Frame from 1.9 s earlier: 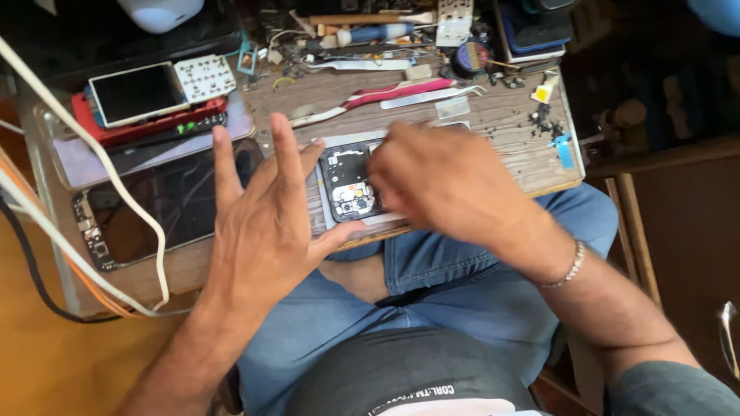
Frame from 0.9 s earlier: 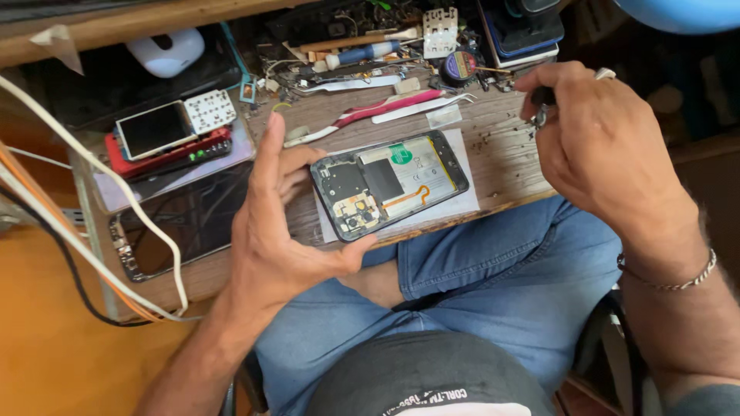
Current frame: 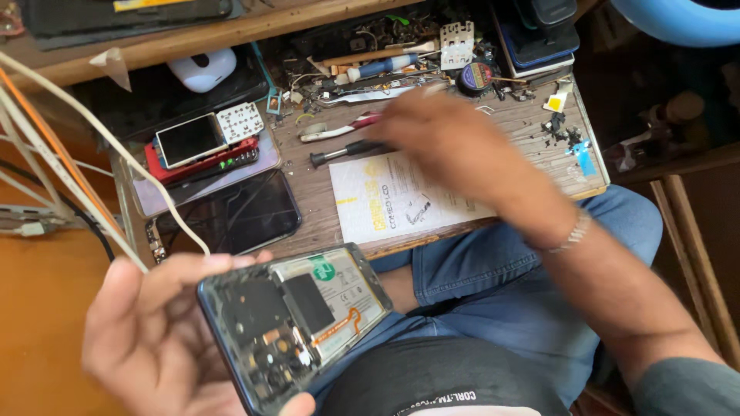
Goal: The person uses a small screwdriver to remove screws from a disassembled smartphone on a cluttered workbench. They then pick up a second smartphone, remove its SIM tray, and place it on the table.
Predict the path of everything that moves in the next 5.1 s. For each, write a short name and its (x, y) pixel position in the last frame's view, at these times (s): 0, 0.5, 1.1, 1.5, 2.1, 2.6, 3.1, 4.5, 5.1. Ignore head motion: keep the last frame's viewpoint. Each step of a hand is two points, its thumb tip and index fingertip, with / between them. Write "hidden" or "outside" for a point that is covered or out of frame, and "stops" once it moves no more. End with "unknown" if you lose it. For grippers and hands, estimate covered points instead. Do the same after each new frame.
blue smartphone with open back: (298, 324) (378, 212) (376, 212) (379, 206) (389, 203) (382, 198) (377, 199) (396, 195) (416, 202)
thin metal pry blade: (452, 130) (452, 130) (452, 130) (454, 135) (458, 113) (381, 178) hidden (414, 117) (471, 155)
left hand: (276, 364)/(120, 260) (440, 255)/(335, 128) (438, 215)/(350, 170) (441, 210)/(323, 162) (444, 206)/(325, 155) (441, 194)/(331, 148) (440, 198)/(338, 144) (449, 206)/(336, 112) (415, 228)/(436, 70)
right hand: (405, 149)/(375, 132) (466, 136)/(466, 123) (466, 143)/(470, 123) (465, 143)/(466, 120) (451, 133)/(449, 106) (395, 180)/(384, 150) (413, 201)/(370, 175) (430, 108)/(413, 96) (445, 164)/(432, 165)

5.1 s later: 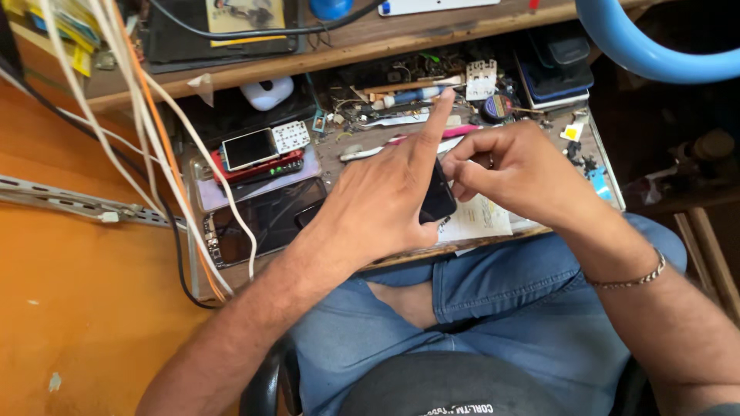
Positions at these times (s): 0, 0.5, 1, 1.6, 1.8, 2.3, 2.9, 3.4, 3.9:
blue smartphone with open back: (430, 199) (433, 210) (430, 214) (427, 214) (428, 212) (426, 214) (420, 204) (406, 161) (415, 156)
thin metal pry blade: (480, 161) (471, 161) (459, 170) (463, 157) (480, 142) hidden hidden hidden hidden
left hand: (430, 225)/(443, 85) (427, 237)/(440, 110) (428, 239)/(433, 117) (431, 240)/(426, 119) (430, 242)/(422, 119) (429, 245)/(416, 122) (429, 230)/(400, 108) (443, 118)/(374, 68) (388, 140)/(356, 96)
right hand: (456, 168)/(446, 170) (447, 175)/(447, 182) (448, 186)/(447, 183) (441, 171)/(437, 175) (457, 156)/(455, 161) (489, 36)/(487, 41) (487, 57)/(476, 66) (455, 253)/(445, 219) (485, 215)/(476, 184)

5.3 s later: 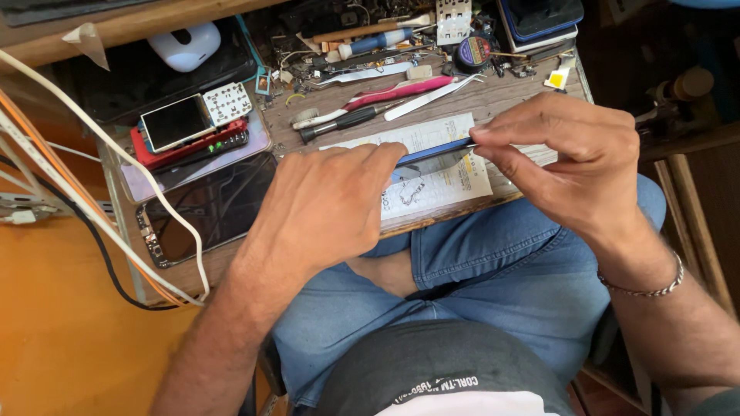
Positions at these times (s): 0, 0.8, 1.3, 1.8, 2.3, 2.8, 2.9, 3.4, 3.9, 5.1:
blue smartphone with open back: (416, 159) (407, 163) (409, 161) (407, 159) (409, 157) (406, 159) (405, 160) (404, 161) (401, 160) (402, 153)
left hand: (374, 183)/(393, 151) (375, 181)/(389, 161) (372, 184)/(389, 156) (370, 187)/(379, 164) (372, 187)/(375, 168) (369, 189)/(372, 171) (368, 190)/(371, 171) (367, 192)/(368, 174) (369, 190)/(368, 172) (367, 187)/(367, 168)
right hand: (485, 145)/(484, 131) (471, 152)/(458, 138) (467, 152)/(450, 146) (470, 162)/(441, 151) (464, 166)/(440, 156) (465, 161)/(451, 156) (463, 161)/(452, 154) (455, 163)/(463, 163) (450, 156)/(436, 155) (448, 161)/(430, 149)

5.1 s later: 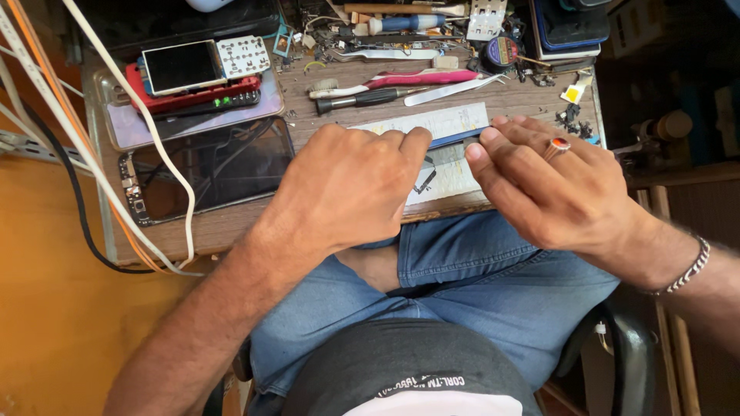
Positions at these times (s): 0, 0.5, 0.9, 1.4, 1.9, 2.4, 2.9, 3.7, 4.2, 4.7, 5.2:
blue smartphone with open back: (439, 146) (436, 147) (452, 145) (453, 145) (452, 147) (450, 148) (449, 149) (449, 145) (456, 145) (391, 177) (374, 171)
left hand: (394, 177)/(397, 157) (407, 178)/(399, 159) (441, 162)/(415, 163) (439, 159)/(410, 168) (442, 163)/(413, 168) (438, 167)/(414, 167) (432, 170)/(411, 166) (429, 170)/(409, 164) (438, 162)/(408, 163) (450, 157)/(427, 149) (445, 167)/(431, 146)
right hand: (491, 159)/(475, 144) (491, 155)/(481, 145) (488, 156)/(476, 149) (487, 156)/(483, 149) (497, 156)/(480, 147) (502, 166)/(477, 149) (493, 161)/(487, 149) (479, 159)/(477, 157) (487, 171)/(470, 156) (488, 181)/(478, 169) (480, 183)/(468, 172)

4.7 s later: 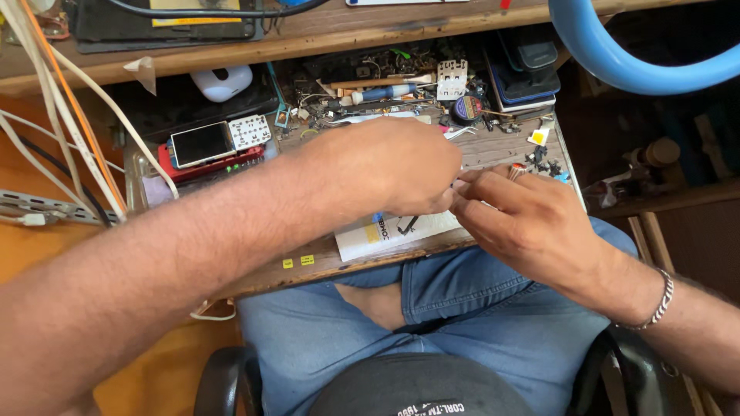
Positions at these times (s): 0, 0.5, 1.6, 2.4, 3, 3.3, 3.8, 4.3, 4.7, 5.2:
blue smartphone with open back: (387, 216) (373, 212) (424, 207) (429, 197) (413, 201) (401, 204) (411, 196) (415, 196) (409, 197) (396, 205)
left hand: (436, 196)/(417, 190) (432, 204)/(421, 188) (400, 203)/(416, 188) (385, 209)/(395, 197) (372, 217)/(383, 200) (358, 218)/(382, 199) (369, 211)/(380, 204) (360, 215)/(374, 205) (356, 222)/(361, 212) (342, 232)/(350, 210)
right hand: (471, 213)/(459, 204) (465, 215)/(451, 206) (449, 203)/(450, 204) (456, 206)/(452, 205) (458, 206)/(456, 207) (458, 207)/(453, 203) (462, 193)/(457, 191) (471, 187)/(466, 175) (443, 231)/(436, 158) (426, 237)/(431, 173)

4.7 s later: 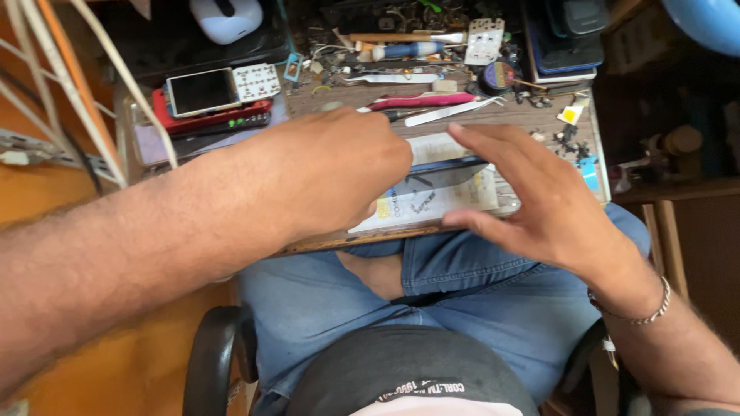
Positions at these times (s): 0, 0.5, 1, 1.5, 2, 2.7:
blue smartphone with open back: (425, 172) (408, 179) (394, 185) (389, 188) (391, 183) (389, 179)
left hand: (360, 194)/(367, 182) (343, 204)/(354, 179) (325, 216)/(342, 190) (323, 213)/(362, 187) (323, 208)/(360, 166) (331, 196)/(333, 124)
right hand: (459, 215)/(466, 130) (436, 217)/(454, 146) (433, 213)/(458, 148) (436, 215)/(458, 148) (437, 214)/(464, 143) (436, 211)/(461, 140)

